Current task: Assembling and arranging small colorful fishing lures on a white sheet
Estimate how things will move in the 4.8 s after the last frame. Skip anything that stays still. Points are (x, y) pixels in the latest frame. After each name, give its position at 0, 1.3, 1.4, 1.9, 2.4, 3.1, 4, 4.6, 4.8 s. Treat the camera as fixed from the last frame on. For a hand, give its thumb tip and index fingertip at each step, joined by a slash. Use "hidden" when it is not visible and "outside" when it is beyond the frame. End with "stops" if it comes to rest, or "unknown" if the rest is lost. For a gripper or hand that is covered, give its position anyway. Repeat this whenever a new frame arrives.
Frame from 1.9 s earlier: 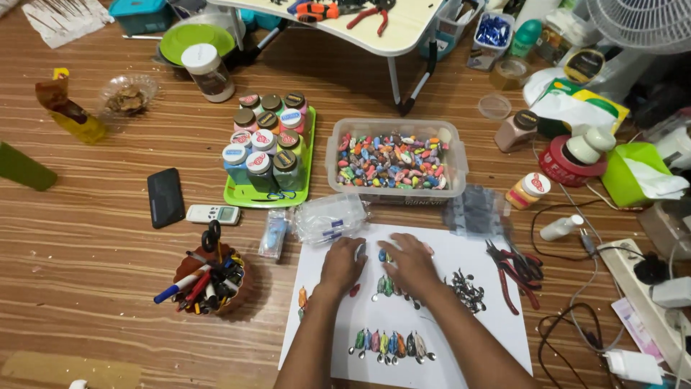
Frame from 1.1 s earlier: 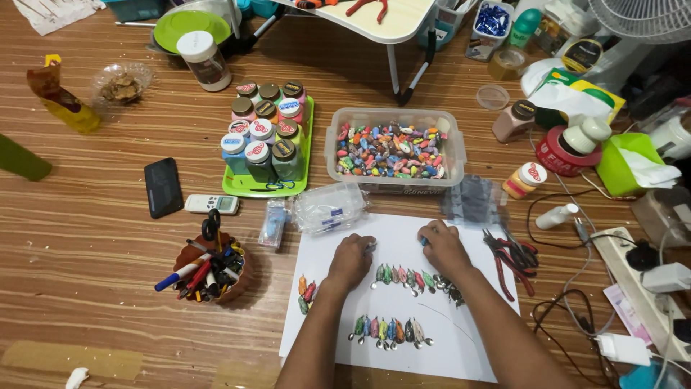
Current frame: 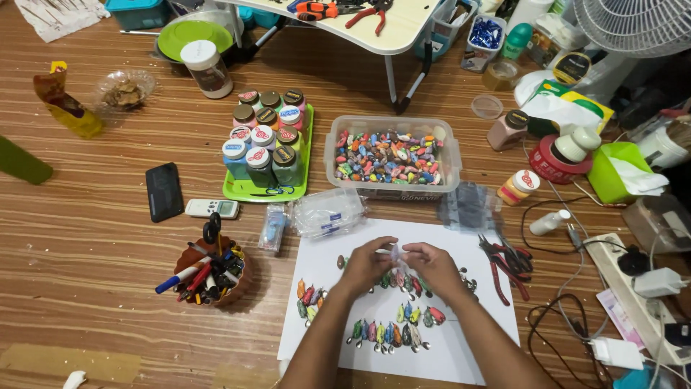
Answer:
lavender fishing lure: (395, 255) (421, 238) stops
pink fishing lure: (436, 314) (436, 314) (436, 314) (436, 314) (433, 309) (426, 265) (430, 297) (433, 317) (433, 317)
dark green fishing lure: (428, 318) (428, 318) (428, 318) (428, 318) (428, 318) (428, 318) (432, 314) (445, 274) (424, 257)
left hand: (395, 268)/(398, 241) (386, 260)/(390, 241) (386, 262)/(390, 244) (387, 268)/(390, 257) (388, 268)/(389, 257) (421, 271)/(427, 254) (415, 290)/(418, 291) (429, 276)/(429, 272) (421, 264)/(419, 253)
right hand: (404, 260)/(402, 249) (423, 239)/(423, 241) (422, 240)/(422, 243) (425, 240)/(426, 238) (441, 312)/(434, 301) (436, 268)/(434, 259) (439, 325)/(434, 310) (443, 290)/(447, 270) (422, 275)/(427, 252)

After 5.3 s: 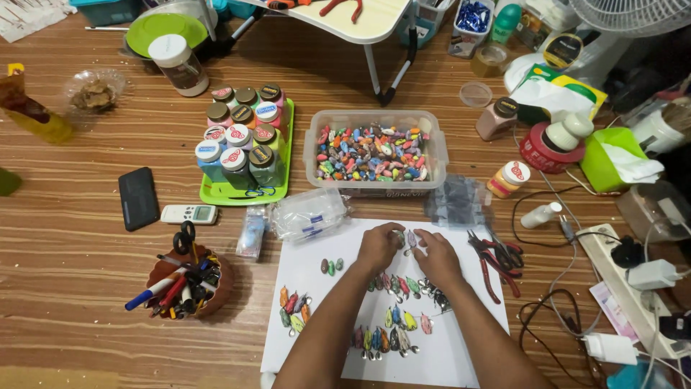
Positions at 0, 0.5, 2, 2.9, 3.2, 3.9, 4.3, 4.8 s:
dark green fishing lure: (399, 240) (415, 258) (433, 322) stops
light green fishing lure: (412, 285) (412, 285) (412, 285) (413, 284) (408, 273) (399, 237) stops
left hand: (396, 242)/(405, 233) (407, 256)/(411, 241) (364, 293)/(363, 290) (362, 279)/(369, 264) (392, 277)/(393, 262) (397, 245)/(397, 237) (396, 244)/(399, 236) (395, 259)/(397, 248)
right hand: (415, 254)/(415, 235) (417, 271)/(412, 248) (426, 301)/(420, 294) (420, 295)/(406, 276) (414, 287)/(404, 263) (414, 252)/(415, 232) stops

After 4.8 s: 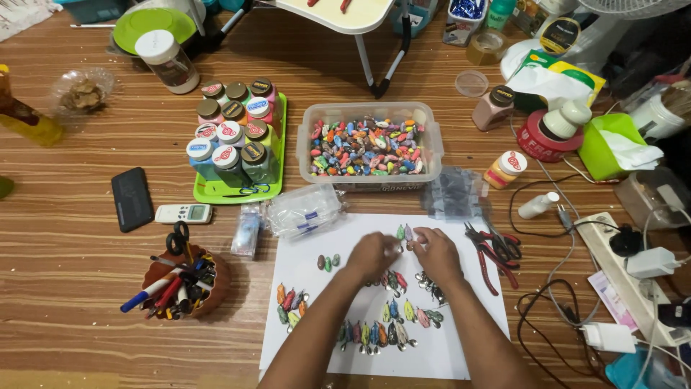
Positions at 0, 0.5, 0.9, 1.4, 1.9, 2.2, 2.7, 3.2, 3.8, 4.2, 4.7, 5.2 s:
red fishing lure: (401, 279) (400, 279) (390, 236) stops
gray-green fishing lure: (392, 280) (392, 280) (392, 280) (392, 280) (392, 280) (390, 279) (398, 267) (378, 241) (385, 235) stops
left hand: (395, 255)/(396, 244) (405, 288)/(401, 273) (389, 247)/(393, 224) (392, 244)/(393, 221) (373, 261)/(376, 244) (380, 277)/(381, 269) (373, 261)/(377, 259) (377, 245)/(376, 236) (377, 234)/(382, 228) (378, 235)/(379, 229) (364, 264)/(372, 253) (360, 268)/(366, 257)
right hand: (412, 246)/(415, 233) (408, 250)/(410, 229) (404, 246)/(404, 228) (405, 245)/(404, 226) (405, 265)/(399, 247) (397, 295)/(388, 277) (401, 283)/(392, 264) (411, 255)/(415, 235) (411, 248)/(412, 233) (410, 247)/(410, 234) (411, 256)/(407, 239) (388, 292)/(380, 274)

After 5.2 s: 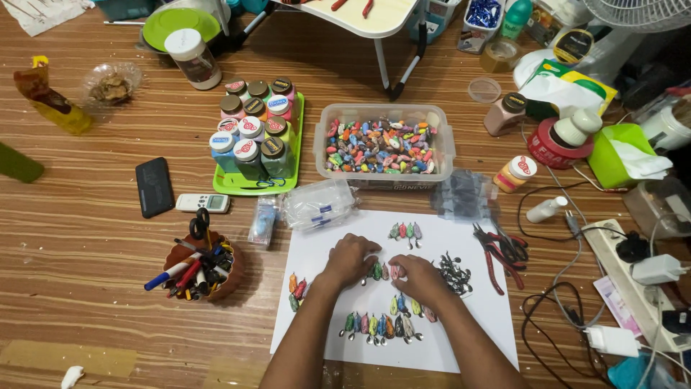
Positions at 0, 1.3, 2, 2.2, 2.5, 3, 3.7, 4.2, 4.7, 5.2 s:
salmon pink fishing lure: (395, 271) (386, 226) stops
left hand: (372, 260)/(378, 250) (382, 231)/(383, 228) (385, 237)/(389, 221) (385, 238)/(390, 223) (385, 240)/(388, 222) (370, 282)/(380, 261) (359, 281)/(369, 259) (362, 279)/(368, 261) (365, 282)/(371, 265) (372, 281)/(375, 267)
right hand: (398, 285)/(391, 267) (422, 251)/(424, 231) (421, 248)/(422, 231) (421, 248)/(421, 231) (421, 248)/(422, 230) (399, 275)/(396, 254) (394, 281)/(389, 257) (381, 282)/(378, 264) (386, 288)/(384, 263) (392, 289)/(388, 270)

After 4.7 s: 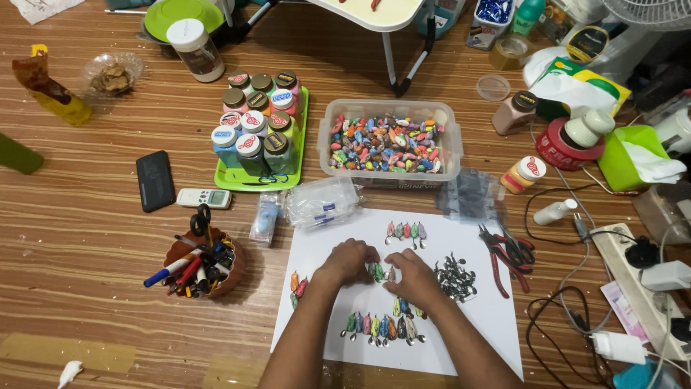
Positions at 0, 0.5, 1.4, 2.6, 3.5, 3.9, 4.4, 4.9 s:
gray-brown fishing lure: (391, 274) (392, 276) (381, 252) (396, 282) stops
left hand: (368, 281)/(375, 265) (375, 281)/(378, 266) (377, 251)/(382, 243) (350, 248)/(357, 243) (312, 329)/(314, 311) (347, 382)/(346, 334) (366, 381)/(353, 325) (374, 370)/(363, 319)
right hand: (389, 287)/(387, 263) (395, 289)/(391, 270) (402, 275)/(403, 257) (424, 271)/(422, 254) (465, 346)/(460, 322) (428, 365)/(421, 329) (421, 386)/(413, 329) (420, 333)/(419, 306)

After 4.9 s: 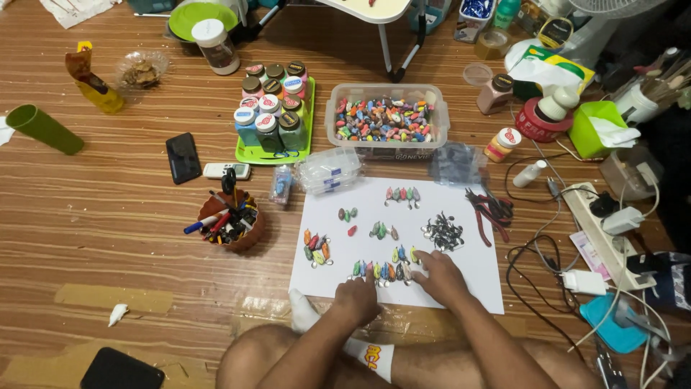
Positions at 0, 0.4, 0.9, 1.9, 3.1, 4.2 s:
blue fishing lure: (402, 253) (402, 253) (404, 247) (385, 228) (383, 197) (381, 193)
left hand: (377, 306)/(367, 266) (399, 286)/(387, 260) (392, 262)/(390, 246) (383, 231)/(386, 222) (379, 197)/(383, 194) (356, 218)/(359, 212)
right hand: (415, 274)/(415, 252) (405, 262)/(406, 247) (406, 257)/(406, 241) (408, 247)/(408, 228) (422, 210)/(423, 197) (425, 229)/(425, 213)

